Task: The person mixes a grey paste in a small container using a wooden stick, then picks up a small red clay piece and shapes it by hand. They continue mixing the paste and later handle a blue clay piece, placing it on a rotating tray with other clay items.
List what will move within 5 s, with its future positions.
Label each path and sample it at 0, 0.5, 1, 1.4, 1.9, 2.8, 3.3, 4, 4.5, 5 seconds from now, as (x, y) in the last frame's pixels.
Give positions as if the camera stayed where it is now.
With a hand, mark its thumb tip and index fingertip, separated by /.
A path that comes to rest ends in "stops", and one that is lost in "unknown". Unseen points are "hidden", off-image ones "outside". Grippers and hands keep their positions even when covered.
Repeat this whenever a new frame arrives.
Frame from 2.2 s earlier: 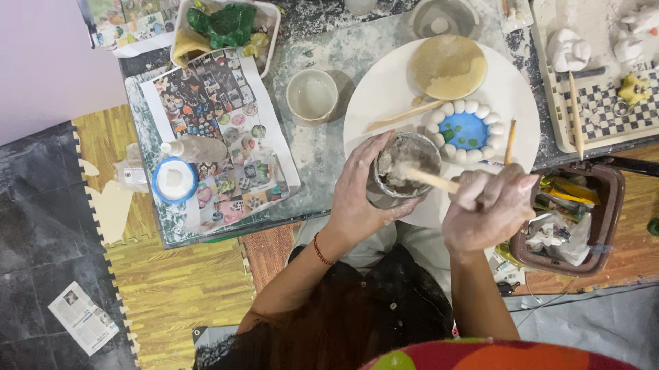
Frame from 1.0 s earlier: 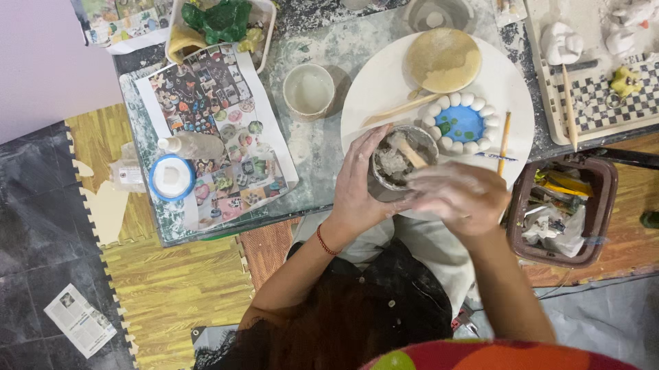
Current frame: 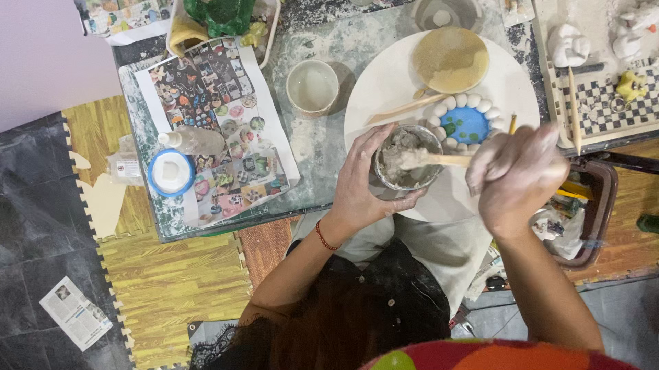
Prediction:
patterned cup of grey paste: (407, 160) (404, 161) (410, 166) (412, 165) (414, 169) stops
paste-coated wooden stick: (449, 160) (418, 152) (451, 173) (438, 166) (441, 179) (444, 165) (440, 196) (426, 178) (442, 197) (451, 187)
left hand: (421, 196)/(389, 126) (420, 196)/(390, 127) (423, 200)/(396, 132) (424, 199)/(396, 130) (425, 203)/(400, 136) (424, 201)/(399, 133) (424, 207)/(399, 137) (426, 210)/(399, 136) (425, 204)/(402, 141) (426, 202)/(402, 139)
right hand: (533, 146)/(498, 168) (426, 182)/(426, 174) (523, 209)/(491, 214) (514, 151)/(485, 165) (522, 172)/(487, 195) (517, 149)/(489, 169) (494, 207)/(468, 222) (481, 170)/(453, 191) (466, 216)/(465, 234) (490, 192)/(473, 217)

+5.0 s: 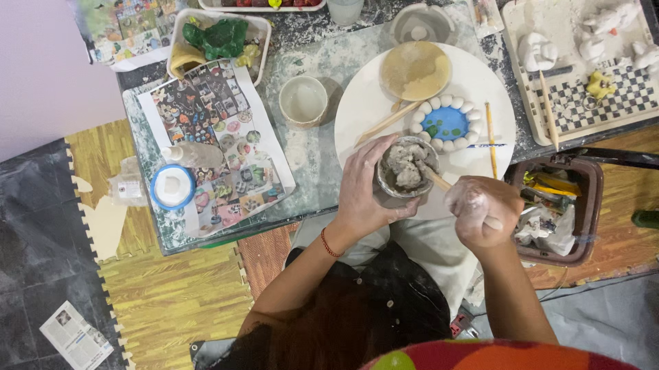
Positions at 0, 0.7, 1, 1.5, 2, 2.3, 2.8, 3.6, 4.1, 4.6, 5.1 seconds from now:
paste-coated wooden stick: (439, 181) (437, 178) (447, 174) (462, 171) (442, 172) (435, 180) (432, 171) (443, 192) (425, 181) (428, 190) (445, 158)
left hand: (418, 199)/(390, 140) (419, 206)/(391, 137) (422, 206)/(391, 140) (420, 199)/(392, 138) (420, 202)/(393, 140) (420, 200)/(392, 139) (420, 202)/(394, 138) (420, 206)/(394, 144) (424, 210)/(394, 144) (423, 210)/(395, 145) (418, 208)/(403, 145)
right hand: (474, 182)/(462, 208) (492, 181)/(482, 179) (518, 176)/(504, 181) (502, 169)/(493, 170) (492, 186)/(484, 183) (456, 209)/(456, 209) (474, 189)/(468, 187) (492, 205)/(481, 206) (429, 210)/(429, 212) (440, 216)/(446, 217) (458, 138)/(452, 145)

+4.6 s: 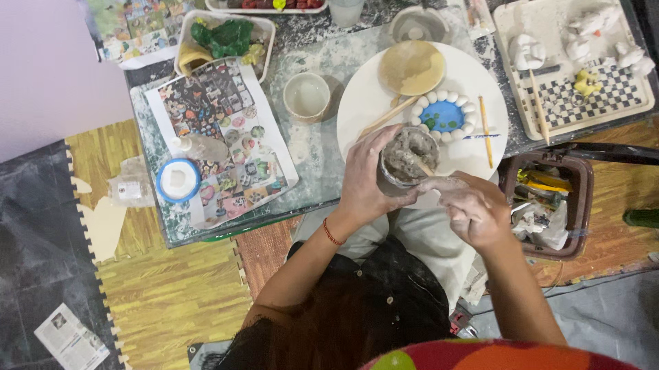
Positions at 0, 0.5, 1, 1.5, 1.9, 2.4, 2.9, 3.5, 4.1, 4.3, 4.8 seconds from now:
paste-coated wooden stick: (425, 169) (440, 143) (437, 163) (445, 165) (461, 160) (438, 160) (442, 156) (444, 167) (453, 170) stops
left hand: (421, 193)/(393, 130) (416, 192)/(400, 130) (418, 194)/(401, 127) (420, 189)/(389, 121) (418, 191)/(388, 120) (419, 195)/(389, 123) (416, 190)/(389, 127) (417, 192)/(390, 125) (401, 172)/(403, 146) (392, 165)/(388, 157) (396, 158)/(390, 153)
right hand: (437, 193)/(442, 193) (452, 123)/(446, 132) (474, 123)/(462, 147) (489, 144)/(468, 160) (519, 147)/(487, 162) (468, 122)/(451, 148) (459, 179)/(453, 172) (434, 196)/(443, 171) (441, 188)/(474, 159) (440, 186)/(473, 158) (436, 184)/(464, 160)

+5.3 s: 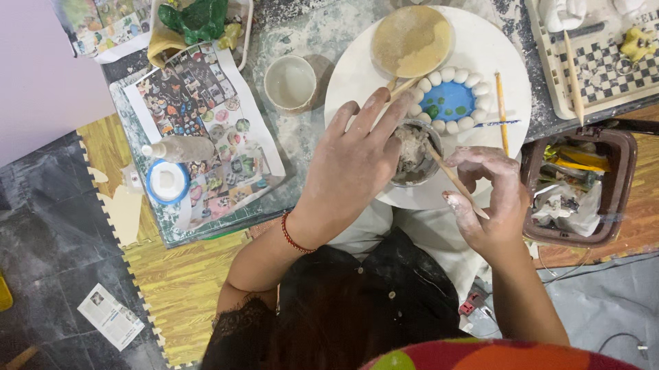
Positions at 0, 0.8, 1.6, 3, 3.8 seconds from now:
left hand: (387, 154)/(378, 149) (391, 171)/(378, 159) (417, 203)/(415, 191) (556, 199)/(574, 177) (370, 199)/(362, 188)
right hand: (444, 186)/(474, 157) (459, 191)/(490, 188) (428, 201)/(446, 198) (601, 204)/(603, 203) (442, 200)/(455, 185)

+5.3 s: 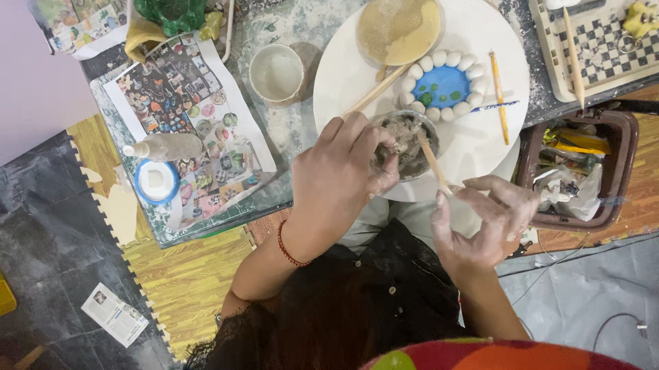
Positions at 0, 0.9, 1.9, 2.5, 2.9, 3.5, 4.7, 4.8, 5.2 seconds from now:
small grey paste-coated lump: hidden (409, 159) (415, 155) (413, 152) (410, 152) (410, 150) (492, 178) (498, 186) (560, 207)
left hand: (392, 162)/(382, 144) (405, 172)/(387, 143) (405, 172)/(394, 144) (407, 168)/(399, 142) (404, 169)/(398, 141) (392, 164)/(394, 137) (353, 246)/(359, 235) (394, 278)/(405, 265) (510, 226)/(518, 216)
right hand: (436, 189)/(460, 188) (414, 172)/(435, 167) (435, 152)/(452, 149) (426, 155)/(443, 149) (427, 154)/(440, 150) (434, 151)/(445, 142) (497, 186)/(493, 187) (506, 192)/(498, 188) (557, 221)/(545, 219)

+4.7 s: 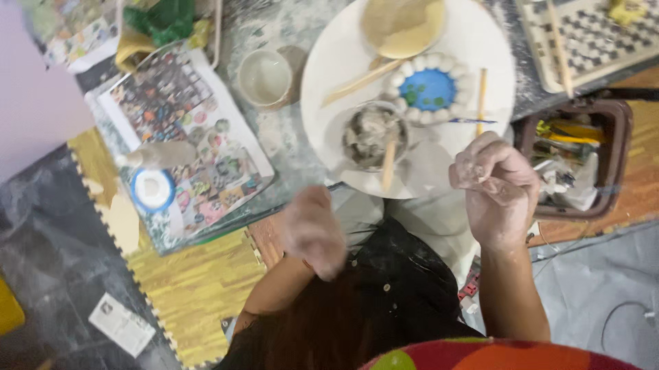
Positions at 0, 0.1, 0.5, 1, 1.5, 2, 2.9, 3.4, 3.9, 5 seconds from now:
small grey paste-coated lump: (477, 173) (484, 181) (552, 197) (612, 212) (596, 208) hidden hidden hidden hidden hidden
small crumpled white tissue: hidden hidden hidden hidden hidden (580, 171) (565, 175) (571, 177) (576, 179) (556, 157)
left hand: (341, 248)/(346, 237) (384, 278)/(395, 265) (502, 219)/(509, 209) (594, 213)/(616, 195) (586, 197)/(604, 187) (568, 159)/(568, 152) (554, 159)/(563, 149) (554, 179)/(560, 173) (557, 184)/(562, 172) (544, 157)/(551, 120)
right hand: (482, 181)/(479, 181) (491, 186)/(485, 182) (549, 212)/(537, 210) (629, 219)/(608, 205) (601, 216)/(586, 200) (564, 190)/(601, 185) (553, 190)/(561, 188) (561, 189)/(572, 181) (583, 175)/(586, 187) (589, 152)/(594, 142)

